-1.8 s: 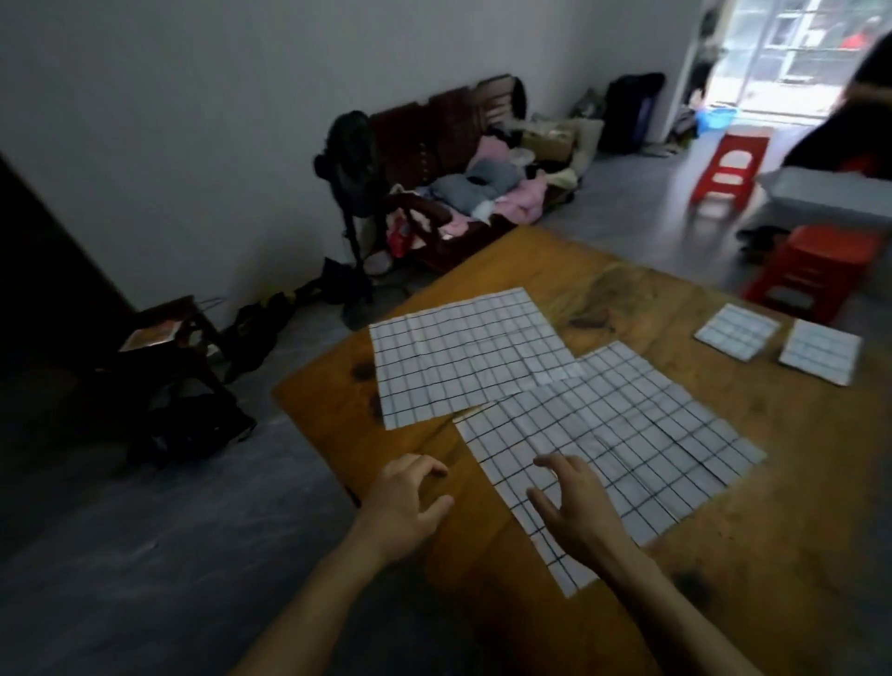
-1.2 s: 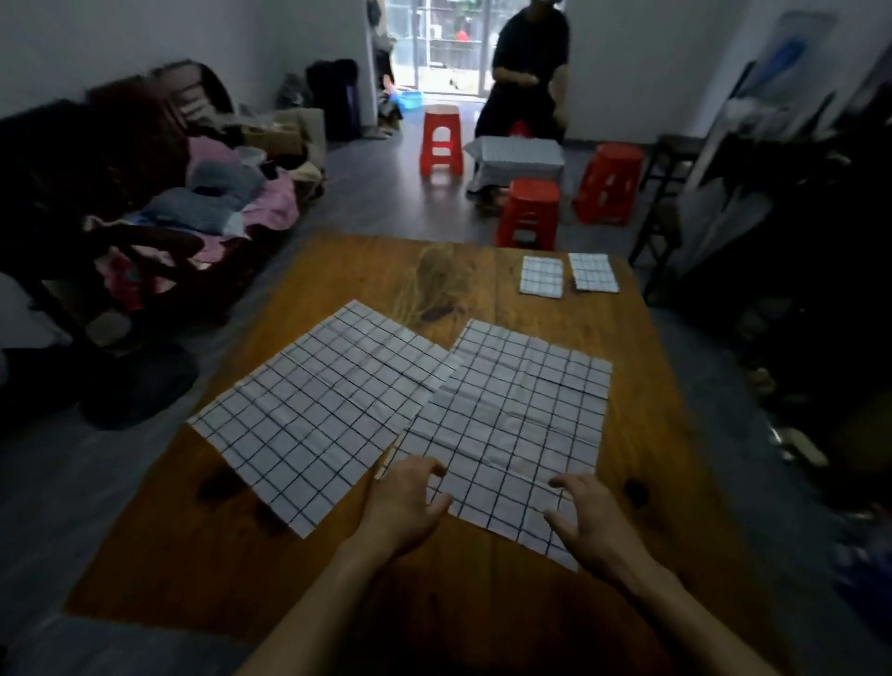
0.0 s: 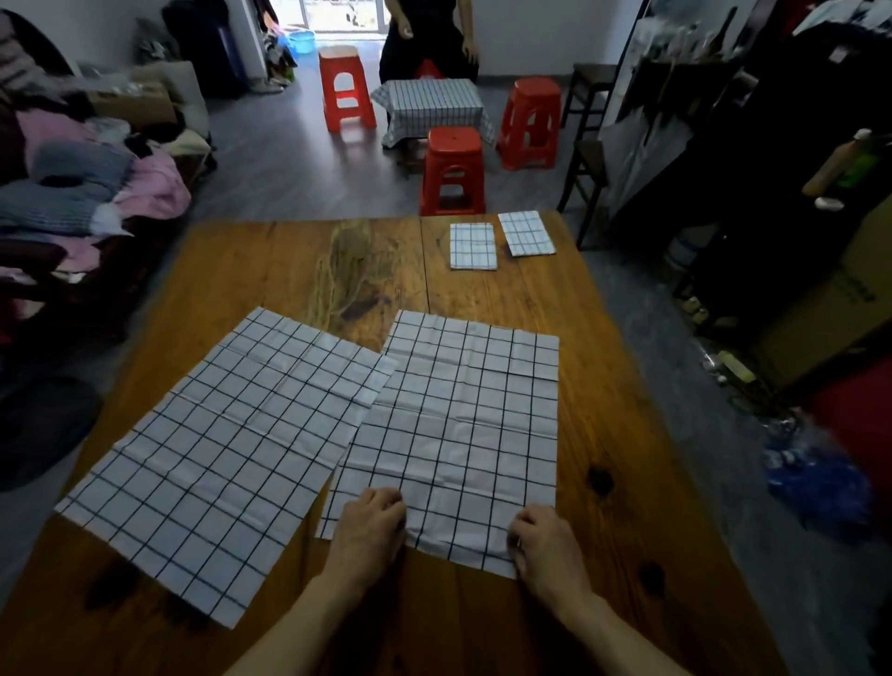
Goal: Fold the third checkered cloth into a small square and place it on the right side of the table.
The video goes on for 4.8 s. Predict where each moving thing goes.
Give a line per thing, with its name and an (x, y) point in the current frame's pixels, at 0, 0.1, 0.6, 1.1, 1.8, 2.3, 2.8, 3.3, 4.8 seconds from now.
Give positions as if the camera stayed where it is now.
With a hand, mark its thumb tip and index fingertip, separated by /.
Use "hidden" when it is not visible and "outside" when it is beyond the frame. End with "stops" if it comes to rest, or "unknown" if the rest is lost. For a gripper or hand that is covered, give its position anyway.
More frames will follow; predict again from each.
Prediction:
white checkered cloth: (457, 429) (458, 430) (457, 449) (467, 500) (482, 616) (468, 585) (469, 576) (467, 576) (469, 563)
left hand: (403, 558)/(404, 532) (404, 559)/(402, 537) (423, 555)/(413, 545) (370, 654)/(373, 653) outside (351, 587)/(355, 595) (385, 510)/(390, 505) (415, 570)/(421, 529) outside/(389, 616)
right hand: (504, 544)/(500, 531) (502, 545)/(502, 533) (508, 593)/(492, 566) (540, 654)/(520, 633) outside (578, 582)/(569, 585) (564, 538)/(562, 518) (497, 576)/(499, 531) (597, 670)/(590, 595)

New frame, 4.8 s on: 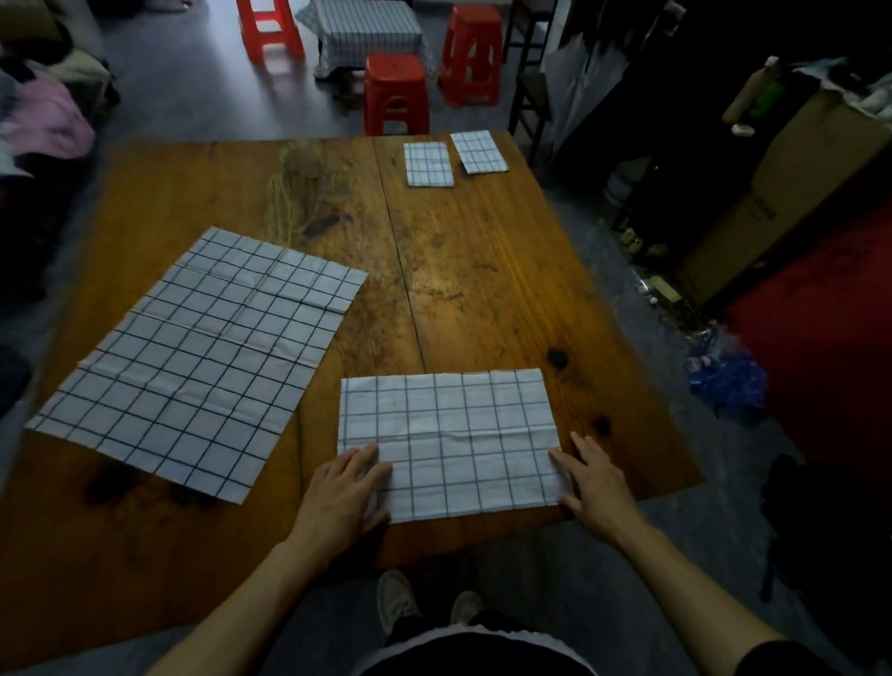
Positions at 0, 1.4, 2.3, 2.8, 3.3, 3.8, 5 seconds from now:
white checkered cloth: (449, 443) (448, 446) (468, 447) (477, 451) (438, 455) (435, 523) (418, 403)
left hand: (383, 533)/(386, 475) (338, 538)/(342, 511) (419, 528)/(409, 524) (381, 470)/(385, 468) (360, 420)/(348, 420) (341, 477)/(330, 477) (368, 366)/(366, 342)
right hand: (561, 494)/(554, 442) (427, 541)/(438, 493) (442, 526)/(435, 507) (499, 481)/(491, 469) (516, 472)/(529, 475) (557, 496)/(550, 480) (470, 320)/(467, 316)

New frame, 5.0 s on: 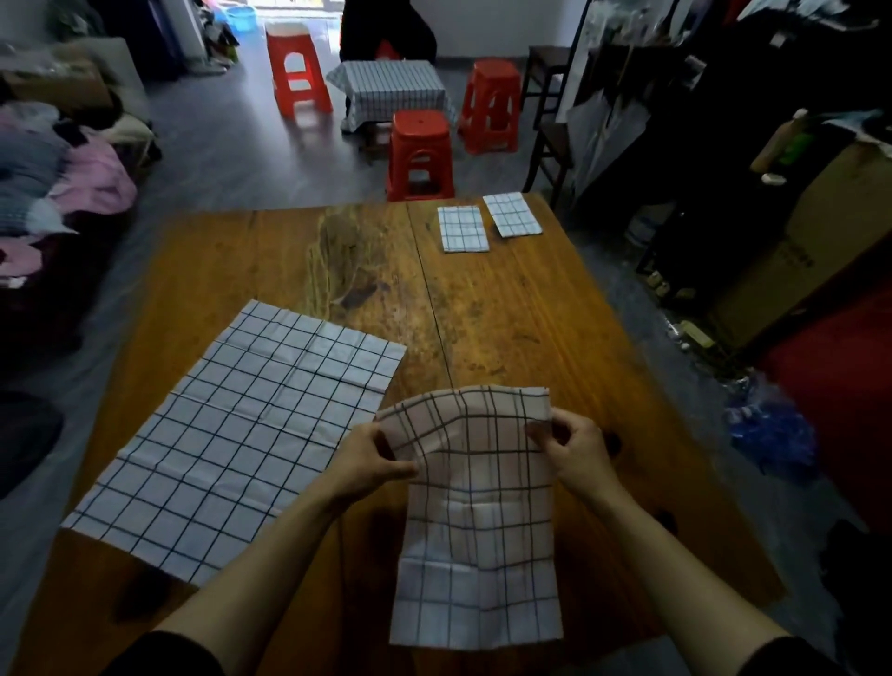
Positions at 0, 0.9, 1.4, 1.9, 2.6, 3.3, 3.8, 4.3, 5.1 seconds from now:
white checkered cloth: (474, 516) (471, 492) (483, 479) (477, 491) (463, 522) (465, 523) (467, 523) (470, 526) (466, 506)
left hand: (418, 471)/(414, 442) (405, 430)/(401, 425) (426, 451)/(419, 441) (408, 460)/(409, 454) (372, 467)/(388, 454) (450, 519)/(448, 463) (433, 486)/(426, 457) (438, 488)/(449, 444) (474, 440)/(476, 434)
right hand: (528, 421)/(522, 415) (535, 414)/(535, 414) (550, 416)/(549, 408) (547, 437)/(543, 424) (543, 537)/(513, 502) (477, 525)/(484, 463) (508, 505)/(514, 458) (509, 494)/(511, 461) (496, 470)/(488, 462)

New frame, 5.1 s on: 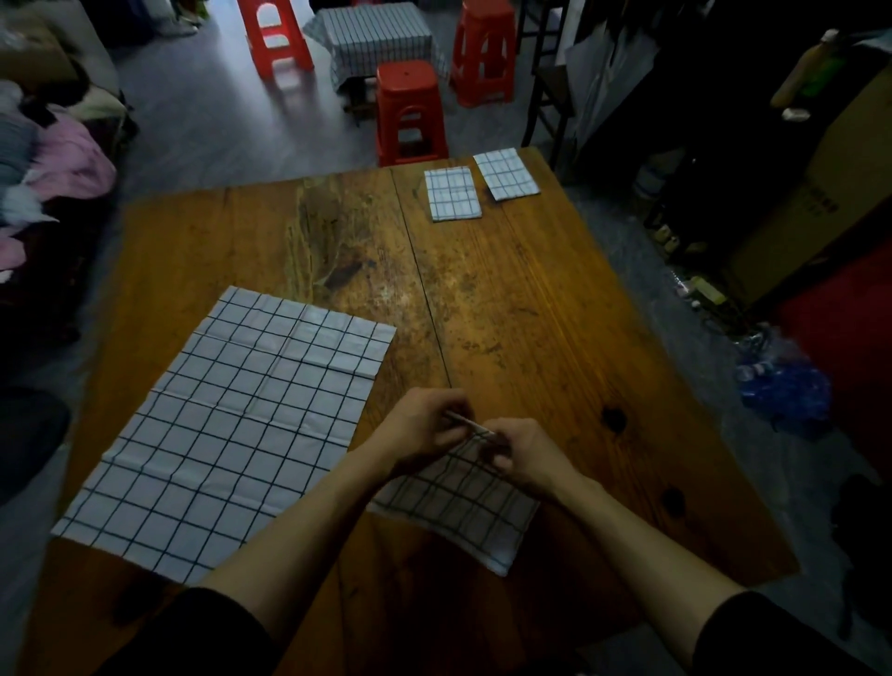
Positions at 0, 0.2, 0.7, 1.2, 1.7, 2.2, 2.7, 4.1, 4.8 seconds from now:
white checkered cloth: (460, 499) (472, 475) (467, 476) (473, 493) (468, 499) (471, 502) (473, 494) (475, 507) (547, 509)
left hand: (466, 431)/(467, 425) (440, 449)/(437, 432) (412, 440)/(411, 436) (422, 470)/(422, 460) (409, 471)/(415, 469) (408, 470)/(414, 457) (464, 519)/(478, 457) (438, 480)/(444, 450) (513, 458)/(512, 453)
right hand: (492, 459)/(482, 451) (496, 448)/(487, 433) (505, 476)/(505, 447) (510, 470)/(507, 458) (525, 482)/(521, 478) (527, 474)/(524, 443) (468, 511)/(475, 458) (513, 492)/(505, 456) (594, 505)/(591, 504)

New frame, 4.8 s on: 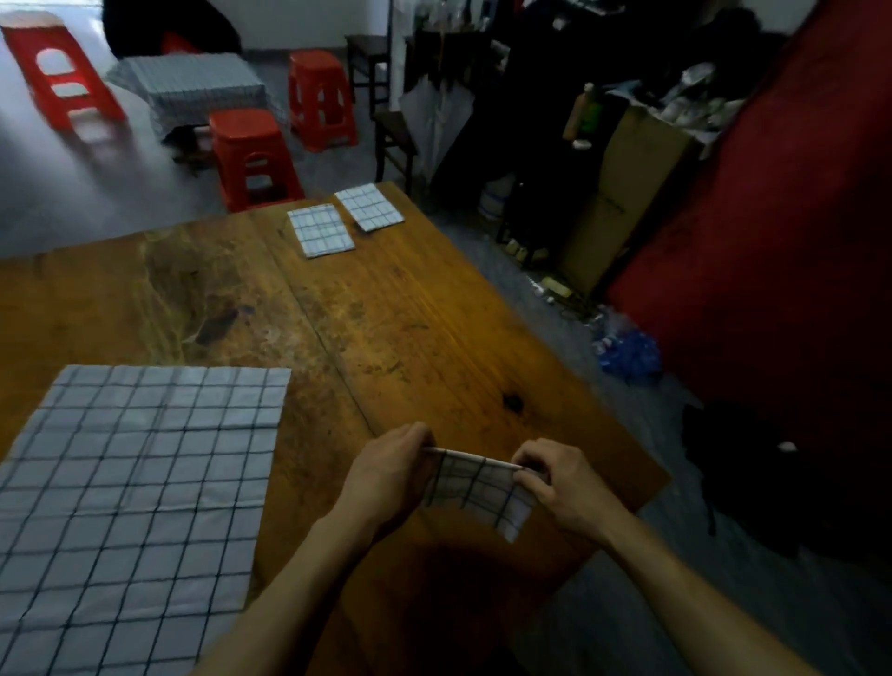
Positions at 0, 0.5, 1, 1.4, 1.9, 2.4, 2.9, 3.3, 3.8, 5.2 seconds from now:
white checkered cloth: (478, 491) (655, 502) outside outside (804, 291) (697, 205) (598, 173) (529, 126) (448, 100) (247, 101)
left hand: (438, 455)/(435, 450) (617, 468)/(617, 467) (865, 493)/(862, 493) (872, 397)/(870, 395) (772, 279)/(774, 274) (684, 196)/(676, 198) (582, 171)/(584, 167) (510, 127)/(511, 124) (433, 103)/(434, 98) (246, 113)/(254, 116)
right hand: (515, 473)/(512, 474) (707, 495)/(706, 491) outside outside (843, 281)/(850, 276) (719, 190)/(721, 188) (609, 156)/(612, 152) (540, 108)/(542, 105) (450, 83)/(453, 80) (227, 80)/(234, 78)

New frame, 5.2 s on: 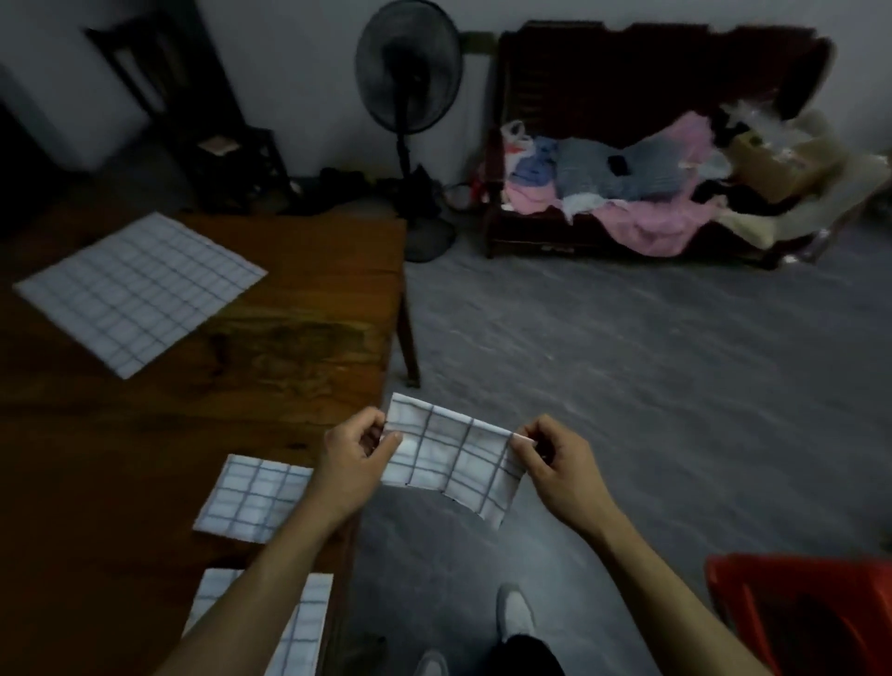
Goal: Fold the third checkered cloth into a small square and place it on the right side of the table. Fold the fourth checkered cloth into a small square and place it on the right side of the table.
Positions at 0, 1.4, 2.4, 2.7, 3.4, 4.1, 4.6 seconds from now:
white checkered cloth: (453, 456) (294, 393) (294, 393) hidden hidden hidden hidden
left hand: (400, 435)/(388, 445) (240, 405)/(235, 403) (408, 181)/(401, 174) (403, 153)/(398, 151) (356, 108)/(350, 121) (271, 105)/(268, 102) (187, 125)/(183, 123)
right hand: (515, 439)/(520, 454) (336, 356)/(331, 351) (462, 157)/(456, 153) (463, 129)/(458, 125) (386, 83)/(381, 83) (290, 84)/(280, 83) (194, 99)/(182, 100)

